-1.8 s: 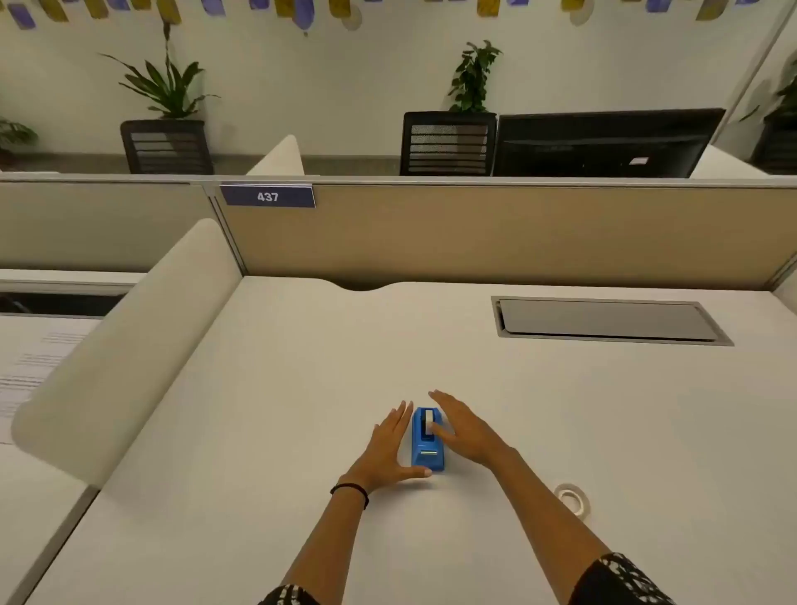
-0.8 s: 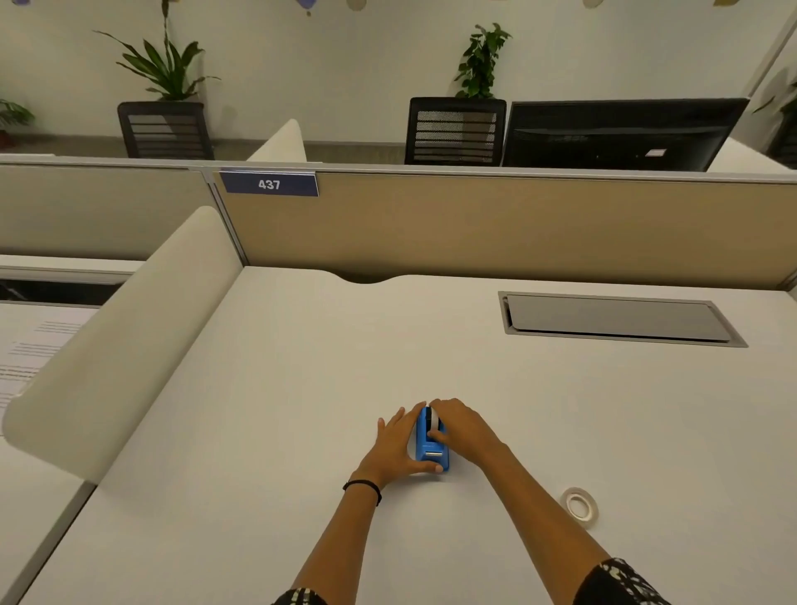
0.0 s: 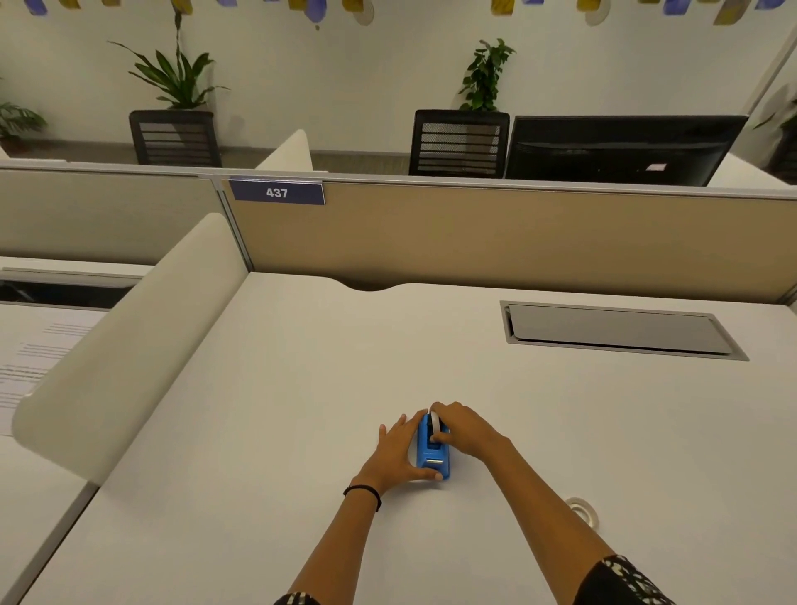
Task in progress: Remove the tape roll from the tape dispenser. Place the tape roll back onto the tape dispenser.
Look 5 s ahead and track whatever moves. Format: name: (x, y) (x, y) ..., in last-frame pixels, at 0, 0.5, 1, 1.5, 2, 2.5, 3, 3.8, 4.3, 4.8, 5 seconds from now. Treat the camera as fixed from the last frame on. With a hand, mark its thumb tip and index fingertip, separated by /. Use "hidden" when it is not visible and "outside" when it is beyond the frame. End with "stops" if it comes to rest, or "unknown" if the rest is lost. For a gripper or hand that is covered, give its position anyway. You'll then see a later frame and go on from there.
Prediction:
thin white tape roll: (436, 424) (440, 416) (447, 424) (434, 443) (440, 467) (449, 492) (464, 511) (503, 528) (530, 500) (557, 434) (558, 422)
small black spool hub: (431, 425) (435, 416) (444, 424) (434, 442) (441, 467) (450, 492) (445, 508) (449, 513) (453, 510) (452, 481) (457, 481)
left hand: (444, 470)/(422, 410) (444, 472)/(424, 410) (424, 430)/(421, 411) (438, 435)/(445, 426) (438, 461)/(449, 453) (446, 483)/(453, 475) (443, 502)/(460, 494) (448, 517)/(448, 499) (444, 502)/(458, 493) (454, 485)/(460, 473) (455, 483)/(460, 471)
right hand: (432, 437)/(435, 419) (434, 427)/(436, 414) (437, 436)/(438, 408) (435, 444)/(436, 425) (444, 466)/(449, 457) (452, 483)/(457, 478) (463, 505)/(469, 496) (509, 529)/(511, 522) (532, 496)/(530, 491) (556, 438)/(556, 437) (557, 424)/(559, 424)

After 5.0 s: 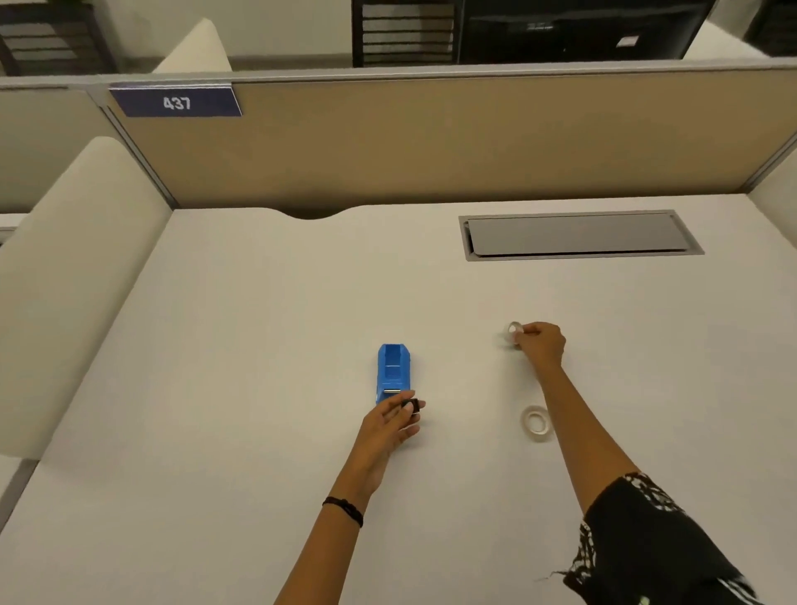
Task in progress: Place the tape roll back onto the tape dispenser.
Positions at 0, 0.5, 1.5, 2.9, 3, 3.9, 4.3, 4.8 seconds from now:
thin white tape roll: (514, 333) (502, 318) stops
thick white tape roll: (536, 423) (536, 423) (517, 452) (435, 469) (435, 470) (436, 463) (427, 451) (406, 401)
small black spool hub: (413, 405) (414, 407) (427, 436) (439, 466) (439, 466) (440, 462) (432, 449) (399, 396)
left hand: (411, 408)/(416, 395) (413, 412)/(416, 400) (421, 438)/(425, 427) (429, 460)/(430, 444) (428, 461)/(429, 444) (430, 456)/(430, 440) (423, 450)/(423, 436) (401, 400)/(401, 382)
right hand: (514, 335)/(516, 334) (523, 339)/(518, 342) (501, 466)/(507, 434) (426, 481)/(425, 450) (426, 483)/(425, 450) (425, 474)/(431, 439) (418, 462)/(420, 426) (401, 384)/(396, 376)

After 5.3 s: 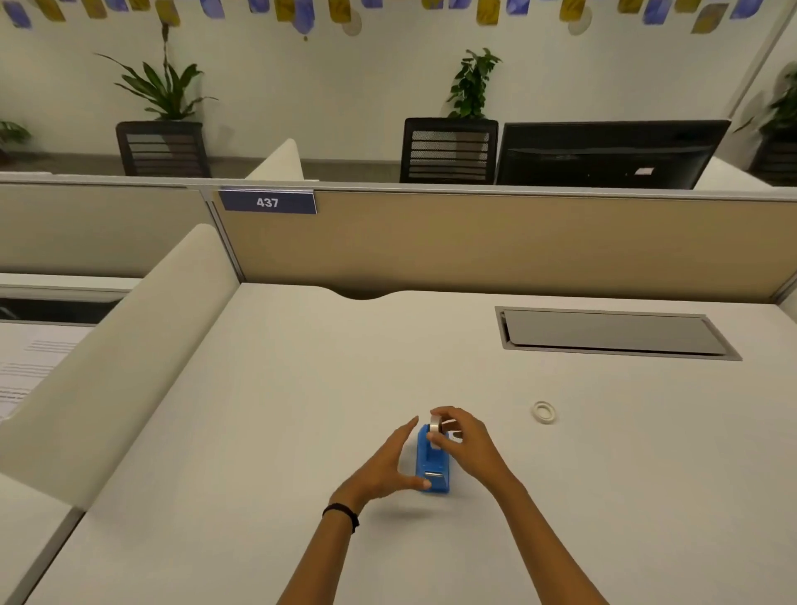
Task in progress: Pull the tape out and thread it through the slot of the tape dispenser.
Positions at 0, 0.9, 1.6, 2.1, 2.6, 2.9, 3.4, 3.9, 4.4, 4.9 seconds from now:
small black spool hub: (441, 429) (429, 440) stops
left hand: (436, 479)/(418, 417) (444, 480)/(427, 421) (442, 480)/(429, 420) (440, 481)/(425, 422) (444, 452)/(427, 417) (432, 436)/(428, 421) (436, 437)/(429, 421) (436, 441)/(429, 420) stops
right hand: (426, 432)/(429, 412) (429, 441)/(423, 425) (429, 443)/(425, 420) (425, 444)/(434, 412) (437, 436)/(438, 423) (433, 443)/(437, 432) (436, 442)/(438, 435) (433, 442)/(436, 428) (439, 441)/(436, 434) (437, 434)/(436, 425)

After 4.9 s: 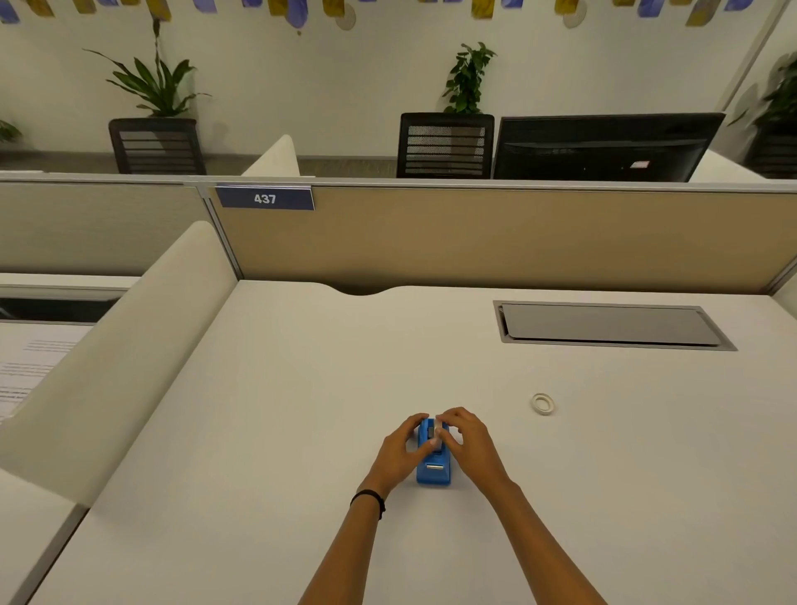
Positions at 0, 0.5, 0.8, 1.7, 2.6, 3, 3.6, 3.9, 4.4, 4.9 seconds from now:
left hand: (438, 438)/(429, 415) (435, 430)/(429, 415) (438, 432)/(430, 415) (439, 439)/(428, 415) (439, 436)/(429, 415) (439, 436)/(430, 416) (440, 437)/(429, 416) (440, 438)/(429, 416) (424, 429)/(425, 417) (424, 430)/(424, 416)

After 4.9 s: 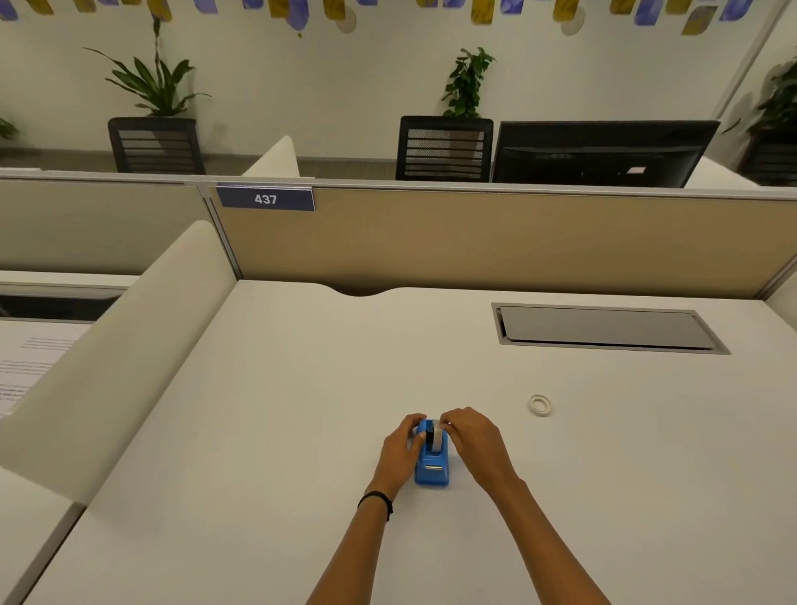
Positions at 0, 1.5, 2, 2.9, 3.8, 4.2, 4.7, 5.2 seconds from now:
right hand: (443, 427)/(441, 423) (439, 441)/(437, 434) (443, 447)/(439, 447) (443, 451)/(437, 450) (441, 465)/(439, 462) (442, 481)/(445, 462) (441, 486)/(447, 451) (432, 472)/(436, 463)

